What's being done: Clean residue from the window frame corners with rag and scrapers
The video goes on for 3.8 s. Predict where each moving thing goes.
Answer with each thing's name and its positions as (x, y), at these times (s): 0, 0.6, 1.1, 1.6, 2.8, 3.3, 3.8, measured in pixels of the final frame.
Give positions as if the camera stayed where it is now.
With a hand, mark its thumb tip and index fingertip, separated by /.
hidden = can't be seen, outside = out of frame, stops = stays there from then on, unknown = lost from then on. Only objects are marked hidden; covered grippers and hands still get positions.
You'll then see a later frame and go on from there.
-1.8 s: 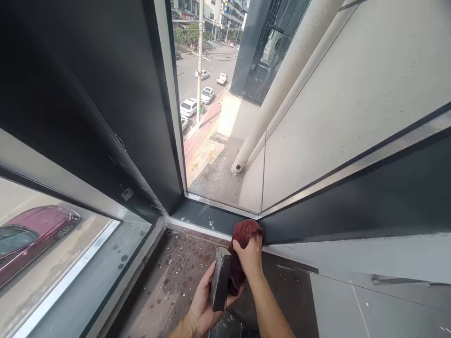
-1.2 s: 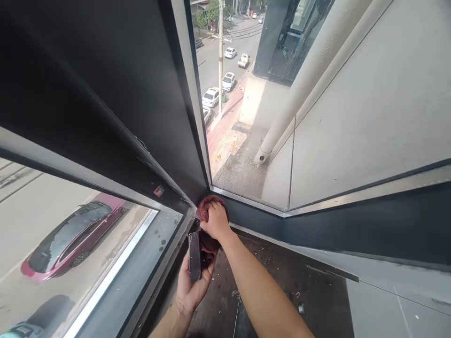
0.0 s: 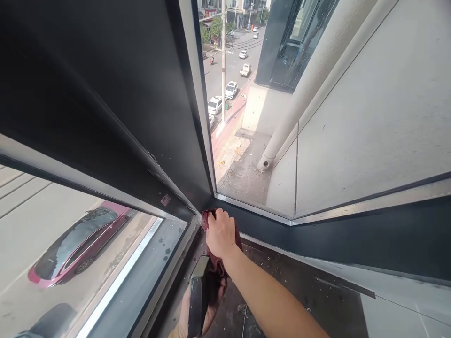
dark red rag: (220, 244) (257, 259) (266, 263) (223, 238) outside outside outside
dark sanding sponge block: (199, 295) (248, 301) (257, 304) (216, 267) outside outside outside
metal scraper with dark blue handle: outside outside outside outside outside (267, 294) (267, 241)
left hand: (203, 275)/(210, 268) (242, 280)/(253, 286) (250, 282)/(260, 290) (212, 261)/(220, 260) outside outside outside
right hand: (211, 230)/(208, 222) (250, 239)/(251, 239) (257, 243)/(260, 243) (221, 226)/(224, 224) outside/(258, 326) (281, 312)/(278, 303) (269, 253)/(271, 251)

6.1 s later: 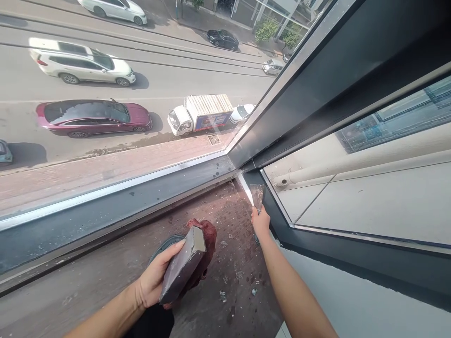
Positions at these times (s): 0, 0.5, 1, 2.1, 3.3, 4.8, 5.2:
dark red rag: (203, 249) (205, 248) (205, 248) (210, 250) (217, 237) (235, 204) (235, 203)
dark sanding sponge block: (183, 266) (186, 265) (185, 265) (188, 265) (192, 251) (229, 196) (230, 197)
metal scraper with dark blue handle: hidden (260, 205) hidden (251, 205) (249, 203) (238, 231) (238, 231)
left hand: (188, 243)/(203, 249) (191, 242)/(205, 246) (189, 242)/(203, 250) (195, 243)/(208, 251) (200, 231)/(211, 241) (232, 190)/(242, 197) (232, 189)/(242, 197)

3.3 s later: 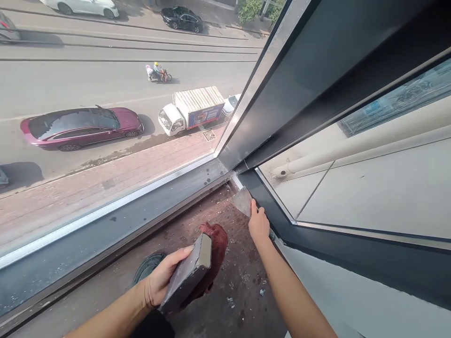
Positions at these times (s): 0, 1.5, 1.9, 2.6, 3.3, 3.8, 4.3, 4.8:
dark red rag: (214, 253) (232, 209) (232, 209) (255, 253) (256, 280) (263, 254) stops
dark sanding sponge block: (187, 274) (224, 204) (226, 204) (248, 244) (248, 272) (256, 250) stops
metal scraper with dark blue handle: (247, 206) (238, 237) stops
left hand: (195, 250)/(208, 259) (227, 196)/(238, 203) (227, 195)/(239, 202) (252, 234)/(262, 247) (256, 260)/(261, 281) (263, 241)/(267, 255) stops
right hand: (258, 219)/(255, 203) (235, 176)/(241, 179) (235, 177)/(243, 178) (265, 219)/(266, 220) (269, 259)/(271, 255) (279, 243)/(280, 244) (277, 239)/(277, 243) (275, 238)/(276, 241)

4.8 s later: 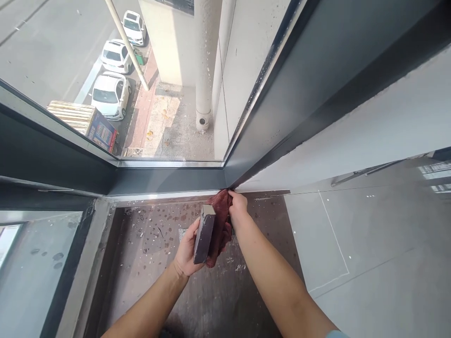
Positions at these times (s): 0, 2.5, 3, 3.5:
dark red rag: (220, 223) hidden hidden (223, 316)
dark sanding sponge block: (204, 235) hidden hidden outside
metal scraper with dark blue handle: (182, 235) (218, 221) (218, 220) (219, 217)
right hand: (228, 192)/(231, 193) (215, 226)/(219, 225) (215, 225)/(218, 225) (214, 219)/(218, 218)

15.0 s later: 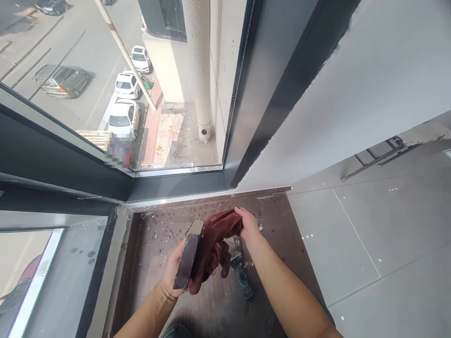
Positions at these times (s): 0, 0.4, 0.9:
dark red rag: (216, 242) (217, 214) (211, 225)
dark sanding sponge block: (188, 256) (197, 222) (191, 231)
left hand: (196, 238)/(211, 246) (199, 211)/(214, 210) (194, 221)/(208, 220)
right hand: (234, 209)/(236, 210) (235, 190)/(236, 190) (228, 191)/(232, 191)

